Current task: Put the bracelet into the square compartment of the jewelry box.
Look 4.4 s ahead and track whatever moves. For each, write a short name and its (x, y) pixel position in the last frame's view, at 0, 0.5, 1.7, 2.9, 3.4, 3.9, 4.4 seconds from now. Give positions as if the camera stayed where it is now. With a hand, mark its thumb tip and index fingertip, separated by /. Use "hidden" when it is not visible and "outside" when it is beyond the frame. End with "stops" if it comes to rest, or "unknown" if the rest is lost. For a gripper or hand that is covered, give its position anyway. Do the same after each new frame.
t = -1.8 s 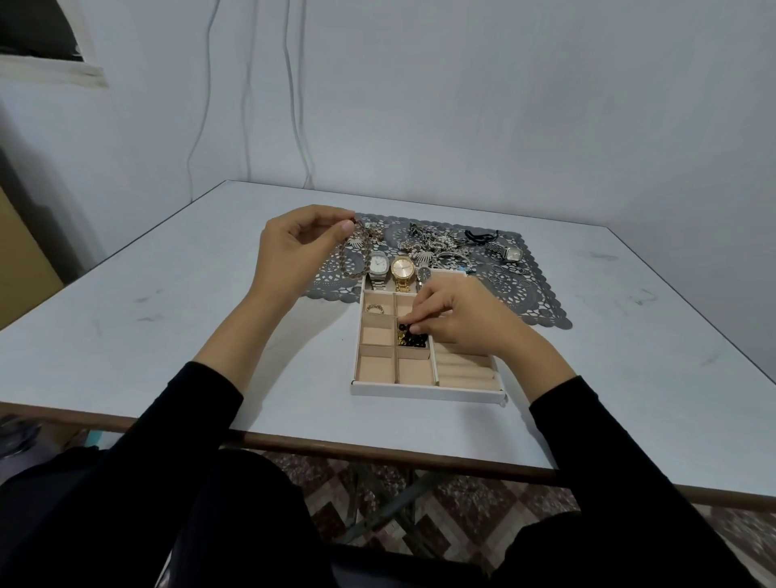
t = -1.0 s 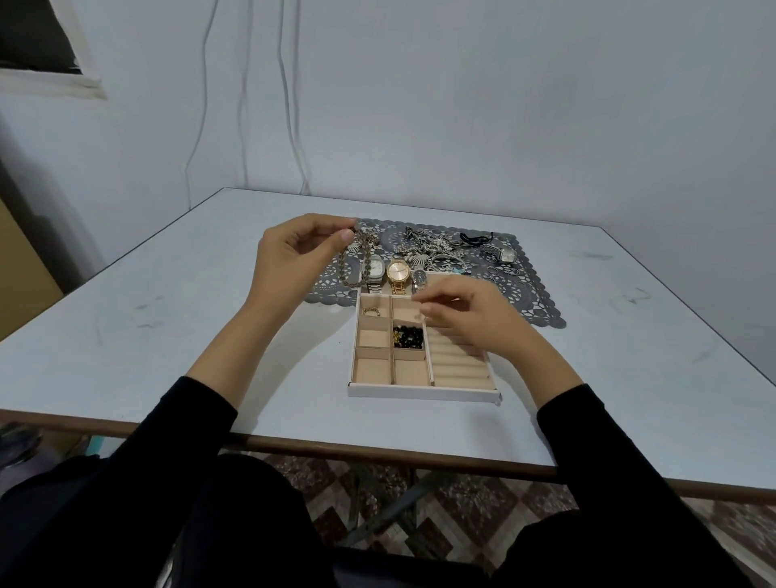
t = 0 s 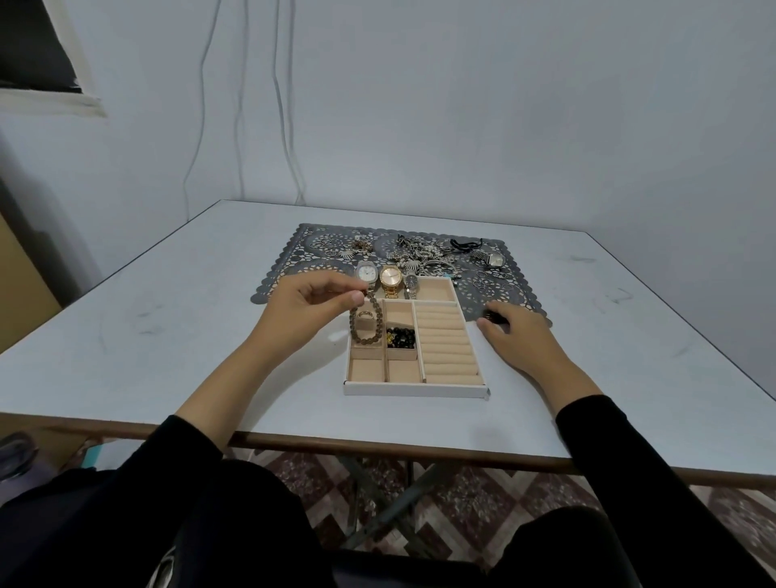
brown bead bracelet: (366, 320) (374, 323) (374, 333) (372, 340) (371, 342) (369, 342) (367, 336)
left hand: (359, 298)/(364, 286) (367, 305)/(370, 295) (366, 322)/(378, 312) (380, 331)/(387, 323) (376, 338)/(385, 327) (378, 340)/(384, 328) (356, 306)/(360, 287)

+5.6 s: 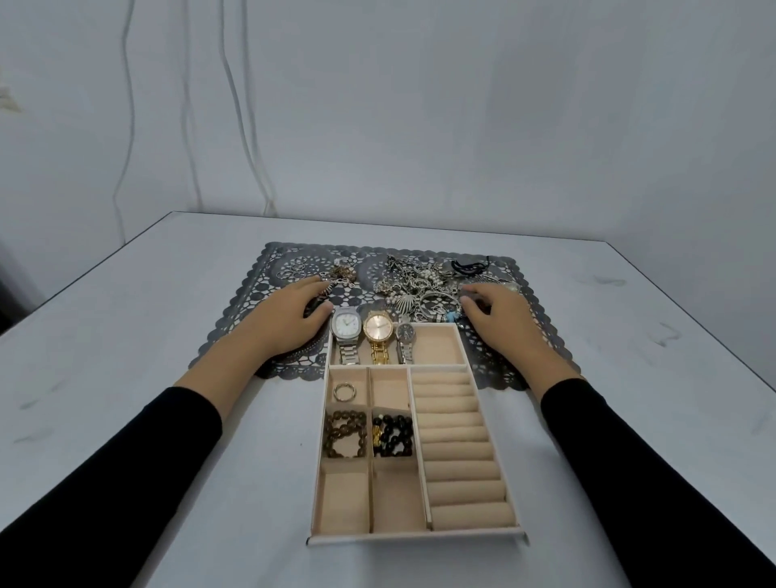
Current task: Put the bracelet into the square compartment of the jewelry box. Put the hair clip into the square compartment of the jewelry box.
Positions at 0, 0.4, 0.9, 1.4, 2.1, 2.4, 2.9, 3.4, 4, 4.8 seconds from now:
silver fan-shaped hair clip: (405, 304) (405, 304) (405, 304) (409, 301) (420, 285) (413, 301) (393, 376) (387, 390) stops
silver fan-shaped hair clip: hidden hidden hidden (336, 283) (328, 281) (332, 297) (341, 319) (341, 316) (344, 318) (352, 354)
left hand: (332, 302)/(330, 277) (331, 281)/(334, 278) (334, 282)/(336, 276) (334, 279)/(337, 275) (325, 275)/(323, 267) (325, 292)/(323, 282) (329, 315)/(328, 305) (328, 307)/(324, 296) (329, 312)/(327, 301) (347, 344)/(346, 339)
right hand: (463, 296)/(461, 285) (431, 282)/(429, 273) (406, 295)/(406, 289) (409, 292)/(403, 288) (431, 284)/(427, 271) (427, 302)/(421, 286) (406, 366)/(394, 358) (393, 375)/(381, 373) (389, 374)/(378, 368) (471, 334)/(465, 319)

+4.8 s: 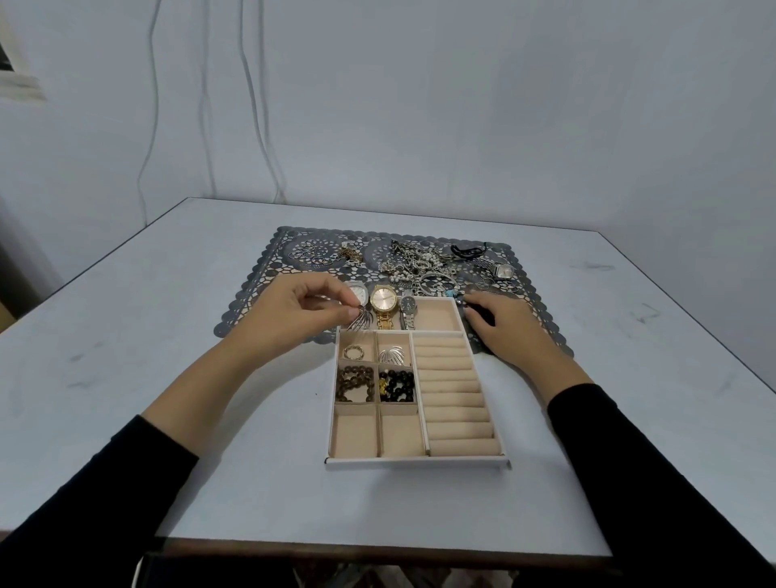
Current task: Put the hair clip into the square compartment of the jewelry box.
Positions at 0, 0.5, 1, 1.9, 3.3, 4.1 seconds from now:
silver fan-shaped hair clip: (360, 320) (359, 348) stops
left hand: (356, 311)/(356, 307) (356, 343)/(364, 335) (355, 338)/(366, 333) (344, 305)/(353, 293) (354, 264)/(359, 260) (352, 257)/(354, 254)
right hand: (468, 310)/(463, 297) (467, 310)/(464, 297) (467, 310)/(464, 296) (468, 311)/(465, 297) (422, 264)/(417, 260) (431, 253)/(426, 255)

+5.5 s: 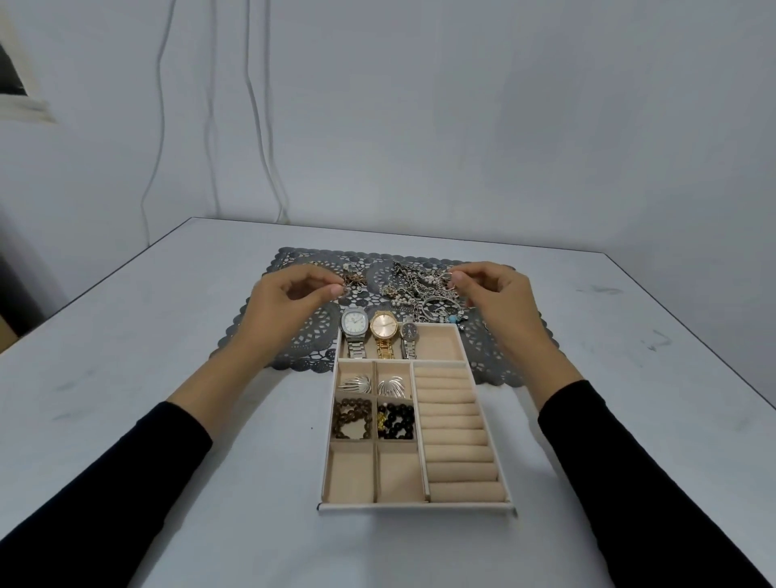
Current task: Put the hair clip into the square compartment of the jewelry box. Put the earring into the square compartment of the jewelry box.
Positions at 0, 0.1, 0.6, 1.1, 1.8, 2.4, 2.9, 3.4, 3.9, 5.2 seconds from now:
silver loop earring: (451, 285) (444, 293) (396, 356) (395, 382) (396, 386) stops
silver loop earring: (344, 292) (347, 298) (345, 317) (349, 318) (353, 323) (358, 338) (360, 364) (363, 382) (363, 381) (360, 391)
left hand: (341, 291)/(341, 281) (342, 295)/(341, 286) (336, 312)/(338, 300) (340, 313)/(342, 301) (345, 318)/(346, 306) (349, 335)/(352, 324) (353, 357)/(360, 349) (356, 381)/(366, 373) (357, 379)/(373, 365) (351, 291)/(354, 269)
right hand: (455, 275)/(451, 270) (449, 282)/(443, 276) (400, 343)/(394, 340) (391, 365)/(386, 366) (390, 373)/(382, 370) (467, 334)/(459, 317) (481, 355)/(483, 333) (483, 355)/(483, 333) (482, 355)/(484, 335) (453, 289)/(447, 288)

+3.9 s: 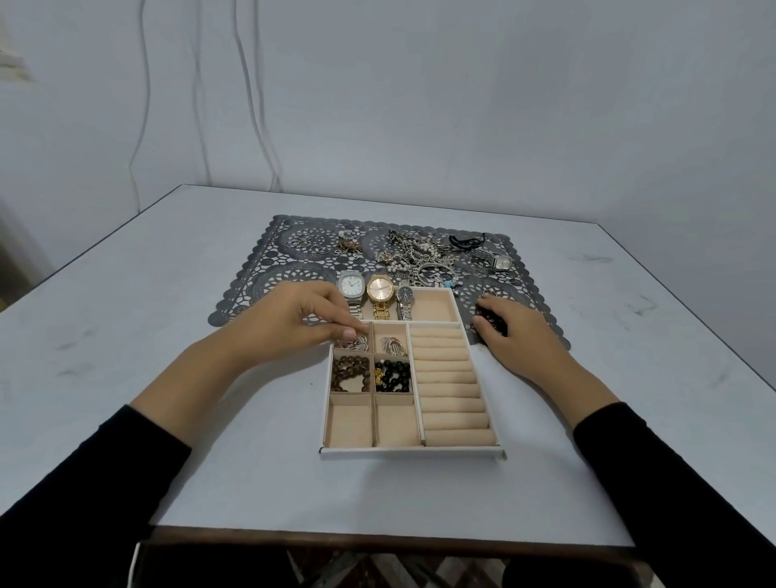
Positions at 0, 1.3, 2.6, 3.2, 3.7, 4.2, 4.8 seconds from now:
silver pearl-link bracelet: hidden hidden (423, 248) (436, 231) (441, 239) (436, 237) (437, 246)
left hand: (355, 336)/(370, 323) (347, 257)/(350, 236) (340, 237)/(346, 235) (338, 220)/(340, 219) (337, 228)/(340, 223) (341, 231)/(346, 226) (342, 234)/(347, 230)
right hand: (475, 317)/(477, 298) (447, 255)/(442, 254) (427, 241)/(424, 243) (440, 220)/(438, 219) (445, 230)/(439, 224) (439, 232)/(437, 227) (440, 242)/(437, 235)

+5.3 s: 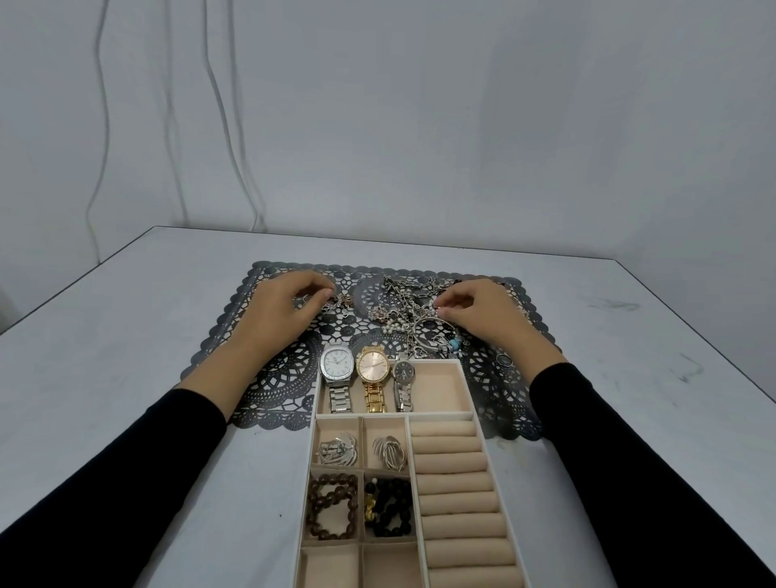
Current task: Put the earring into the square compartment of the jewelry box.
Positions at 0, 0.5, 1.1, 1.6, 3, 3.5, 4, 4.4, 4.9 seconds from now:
silver pearl-link bracelet: (435, 310) (437, 301) (435, 299) (439, 290) (458, 302) (434, 445) (405, 585) outside outside
small silver earring: (335, 293) (334, 294) (333, 294) (334, 293) (327, 324) (324, 420) (304, 430) (298, 421) (306, 426)
left hand: (329, 292)/(335, 288) (329, 293)/(334, 287) (328, 293)/(333, 287) (329, 292)/(334, 286) (314, 329)/(321, 319) (312, 424)/(322, 409) (288, 434)/(300, 422) (285, 429)/(296, 420) (293, 433)/(301, 418)
right hand: (437, 311)/(434, 304) (445, 299)/(437, 288) (438, 290)/(434, 286) (438, 270)/(441, 265) (467, 258)/(470, 244) (447, 394)/(444, 369) (421, 530)/(411, 496) (408, 565)/(398, 537) (397, 583)/(384, 562)

